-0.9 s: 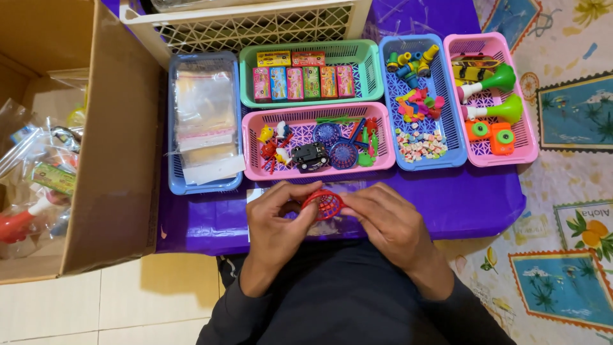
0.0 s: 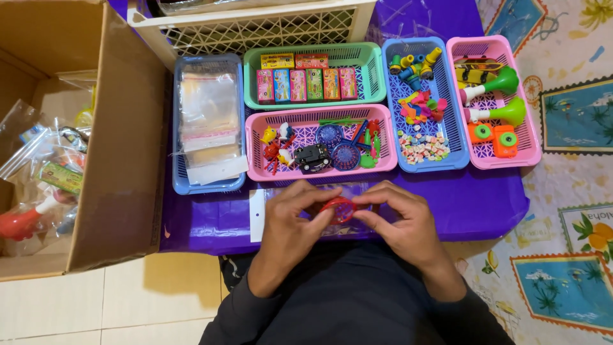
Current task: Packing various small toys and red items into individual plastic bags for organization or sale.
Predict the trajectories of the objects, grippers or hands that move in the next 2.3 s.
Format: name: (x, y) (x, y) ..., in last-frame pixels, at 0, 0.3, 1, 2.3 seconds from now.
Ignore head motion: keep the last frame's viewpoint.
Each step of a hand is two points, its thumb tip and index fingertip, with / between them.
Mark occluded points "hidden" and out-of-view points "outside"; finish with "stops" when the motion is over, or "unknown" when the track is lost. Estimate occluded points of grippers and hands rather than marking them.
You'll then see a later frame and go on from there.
red plastic toy with round mesh head and stick: (341, 209) (352, 201) (356, 194) (346, 211)
left hand: (336, 203)/(339, 186) (353, 204)/(356, 186) (351, 203)/(351, 204) (344, 199)/(345, 190)
right hand: (354, 212)/(354, 200) (364, 197)/(367, 191) (364, 188)/(361, 184) (346, 227)/(347, 193)

